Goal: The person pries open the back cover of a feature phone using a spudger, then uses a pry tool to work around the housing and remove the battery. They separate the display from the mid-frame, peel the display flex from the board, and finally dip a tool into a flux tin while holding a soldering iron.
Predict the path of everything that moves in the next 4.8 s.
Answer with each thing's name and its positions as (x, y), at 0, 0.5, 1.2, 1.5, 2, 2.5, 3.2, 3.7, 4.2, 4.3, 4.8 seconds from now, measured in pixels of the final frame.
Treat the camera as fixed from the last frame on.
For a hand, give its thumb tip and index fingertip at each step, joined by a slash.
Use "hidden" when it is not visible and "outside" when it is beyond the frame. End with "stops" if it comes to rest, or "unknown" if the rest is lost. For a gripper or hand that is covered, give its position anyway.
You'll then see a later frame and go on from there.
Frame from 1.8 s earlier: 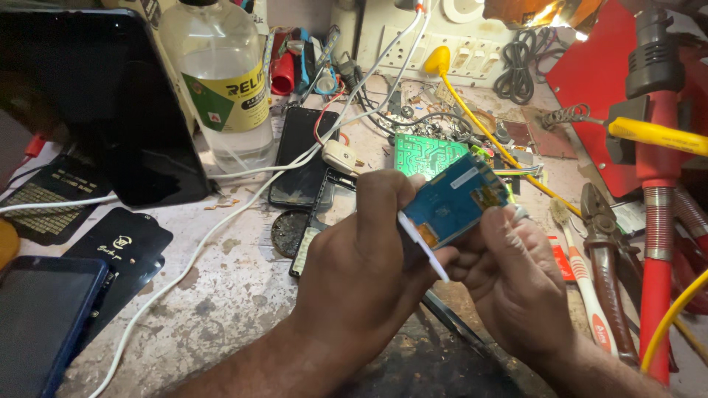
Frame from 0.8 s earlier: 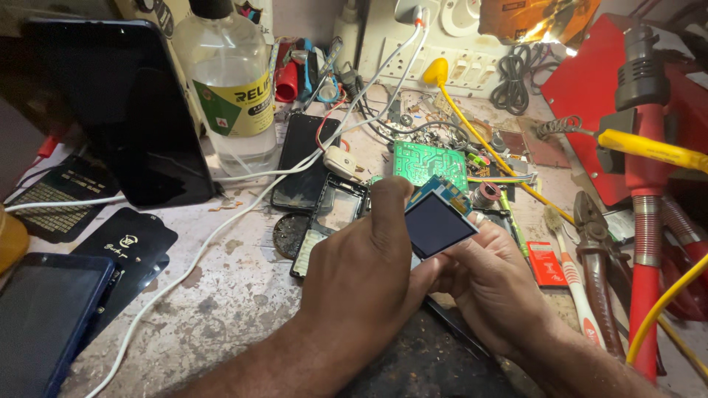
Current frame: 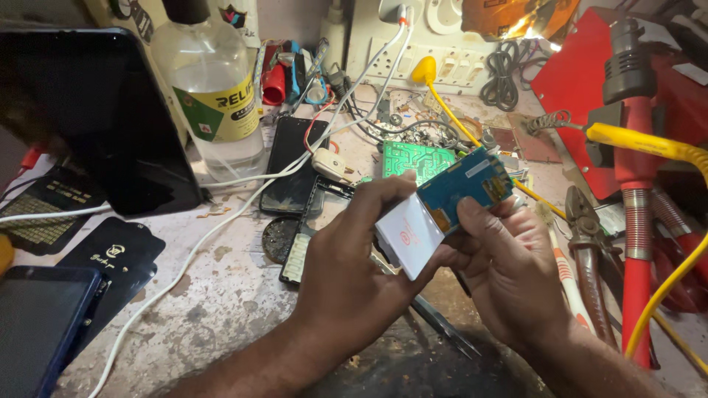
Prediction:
blue phone circuit board with attached display: (440, 214) (453, 214) (450, 217) (451, 219) (452, 220) (455, 217) (421, 245) (405, 231) (410, 230) (402, 229) (397, 229)
left hand: (448, 259)/(407, 186) (447, 256)/(415, 185) (438, 266)/(415, 187) (444, 272)/(414, 189) (449, 271)/(417, 188) (442, 266)/(426, 190) (430, 248)/(428, 220) (408, 212)/(413, 214) (416, 230)/(403, 235) (412, 217)/(404, 223) (404, 206)/(402, 217)
right hand: (473, 205)/(454, 204) (488, 211)/(470, 198) (495, 212)/(461, 205) (499, 217)/(464, 205) (501, 217)/(466, 207) (495, 211)/(471, 203) (459, 220)/(442, 227) (445, 233)/(411, 219) (432, 236)/(416, 225) (438, 229)/(416, 219) (443, 239)/(446, 209)

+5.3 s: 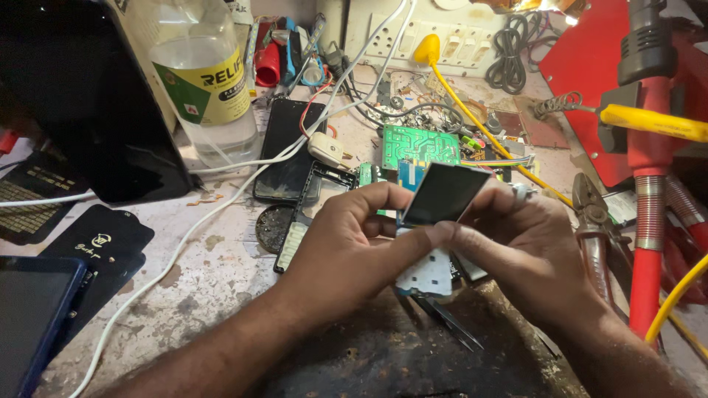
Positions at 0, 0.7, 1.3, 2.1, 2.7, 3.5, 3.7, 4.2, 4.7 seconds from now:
blue phone circuit board with attached display: (431, 226) (438, 223) (432, 222) (427, 227) (421, 233) (416, 235) (416, 235) stops
left hand: (434, 234)/(429, 222) (426, 244)/(425, 193) (423, 228)/(419, 197) (417, 224)/(415, 206) (420, 227)/(410, 213) (414, 228)/(409, 217) (415, 229)/(410, 216) (421, 226)/(413, 208) (419, 222)/(416, 210)
right hand: (448, 233)/(456, 232) (449, 227)/(480, 163) (444, 226)/(474, 148) (451, 222)/(456, 163) (447, 219)/(444, 173) (447, 233)/(441, 179) (450, 233)/(443, 177) (470, 220)/(453, 167) (464, 236)/(461, 161)

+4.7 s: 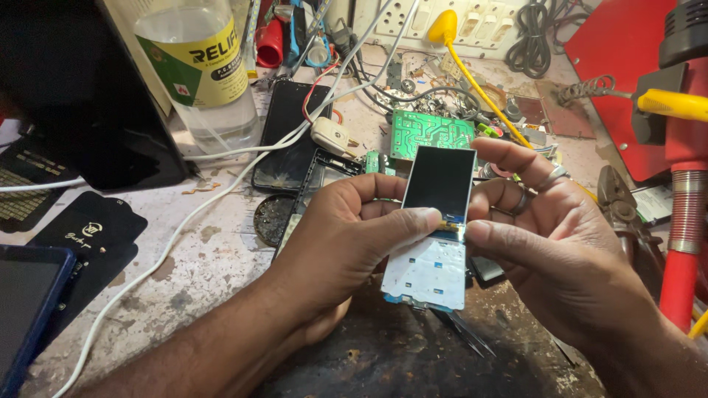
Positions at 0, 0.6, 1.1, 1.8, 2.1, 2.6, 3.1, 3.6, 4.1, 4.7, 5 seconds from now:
right hand: (478, 231)/(477, 150) (475, 230)/(466, 159) (467, 232)/(460, 169) (466, 233)/(459, 169) (465, 233)/(459, 168) (477, 217)/(455, 174) (475, 224)/(460, 167) (485, 222)/(469, 158) (478, 228)/(463, 162) (470, 230)/(457, 165) (465, 230)/(453, 167)

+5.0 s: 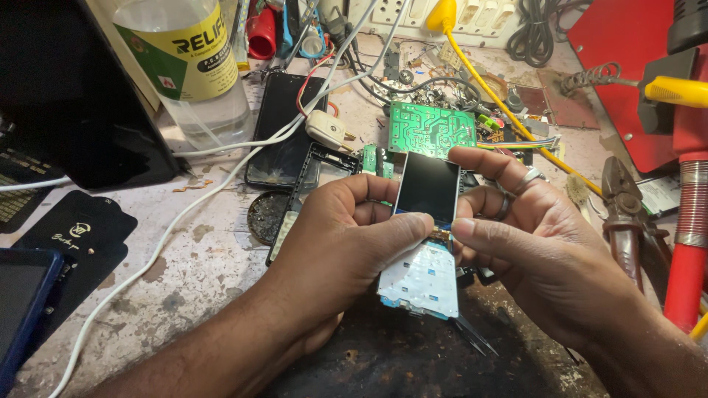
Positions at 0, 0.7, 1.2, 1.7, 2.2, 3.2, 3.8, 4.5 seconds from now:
blue phone circuit board with attached display: (424, 232) (422, 233) (422, 232) (421, 233) (440, 222) (442, 219) (438, 212) (368, 176)
black tweezers: (472, 335) (472, 335) (472, 335) (472, 335) (472, 335) (472, 335) (472, 335) (438, 299)
left hand: (426, 221)/(425, 202) (424, 222)/(423, 203) (424, 220)/(425, 204) (425, 223)/(423, 202) (442, 221)/(424, 186) (440, 221)/(426, 186) (429, 231)/(431, 204) (381, 170)/(343, 116)
right hand: (466, 226)/(454, 161) (465, 227)/(452, 163) (465, 225)/(452, 161) (463, 227)/(455, 161) (476, 238)/(442, 168) (477, 233)/(440, 178) (505, 194)/(462, 163) (420, 262)/(417, 238)

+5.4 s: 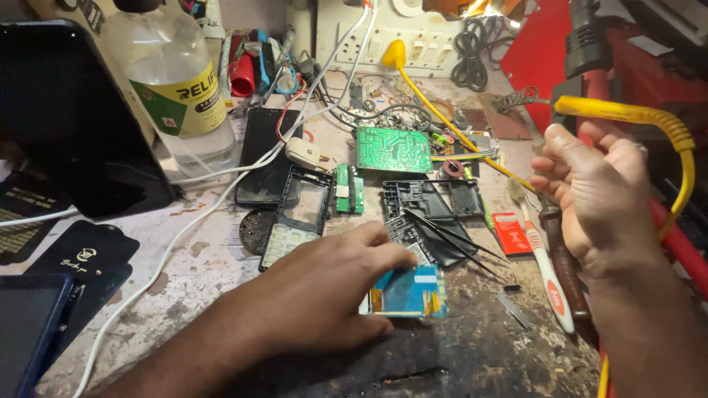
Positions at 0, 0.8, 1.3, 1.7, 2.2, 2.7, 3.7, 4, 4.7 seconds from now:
blue phone circuit board with attached display: (387, 294) (387, 301) (427, 320) stops
yellow soldering iron: (603, 109) (599, 141) (632, 143) (605, 149) (615, 155) (612, 140) (581, 131) (596, 134) (580, 130)
black tweezers: (456, 240) (456, 240) (456, 240) (456, 240) (354, 218) (209, 187) (232, 176) (249, 192) (277, 219)
small round flux tin: (257, 231) (257, 231) (257, 231) (257, 231) (257, 231) (257, 231) (257, 231) (257, 231) (280, 241)
black phone front housing with keypad: (297, 220) (297, 220) (302, 226) (343, 228) stops
left hand: (386, 334)/(405, 264) (378, 338)/(404, 270) (309, 206)/(272, 194) (337, 224)/(317, 201) (447, 232)/(448, 227) (241, 136)/(244, 151) (234, 189)/(251, 195) (285, 241)/(249, 223) (283, 266)/(264, 209)
right hand: (553, 131)/(568, 117) (540, 132)/(550, 105) (610, 130)/(604, 135) (565, 147)/(569, 134) (566, 140)/(581, 132) (588, 146)/(594, 132) (594, 152)/(578, 136) (587, 147)/(582, 128) (592, 143)/(579, 132)

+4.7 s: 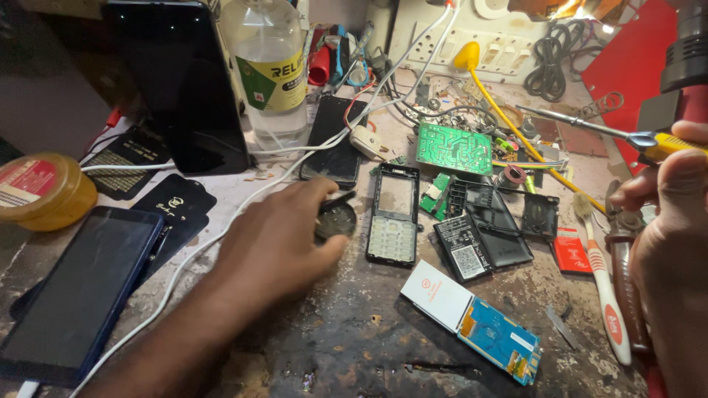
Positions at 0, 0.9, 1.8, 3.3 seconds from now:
yellow soldering iron: (673, 147) (682, 146) (587, 202) (601, 199)
black tweezers: (335, 200) (298, 199) (451, 155) (420, 156)
small round flux tin: (335, 220) (324, 219) (471, 207) (516, 220)
left hand: (334, 246)/(323, 191) (347, 234)/(294, 200) (457, 244)/(450, 151) (453, 194)/(450, 169)
right hand: (685, 166)/(670, 154) (692, 153)/(680, 146) (507, 233)/(553, 176) (513, 257)/(558, 181)

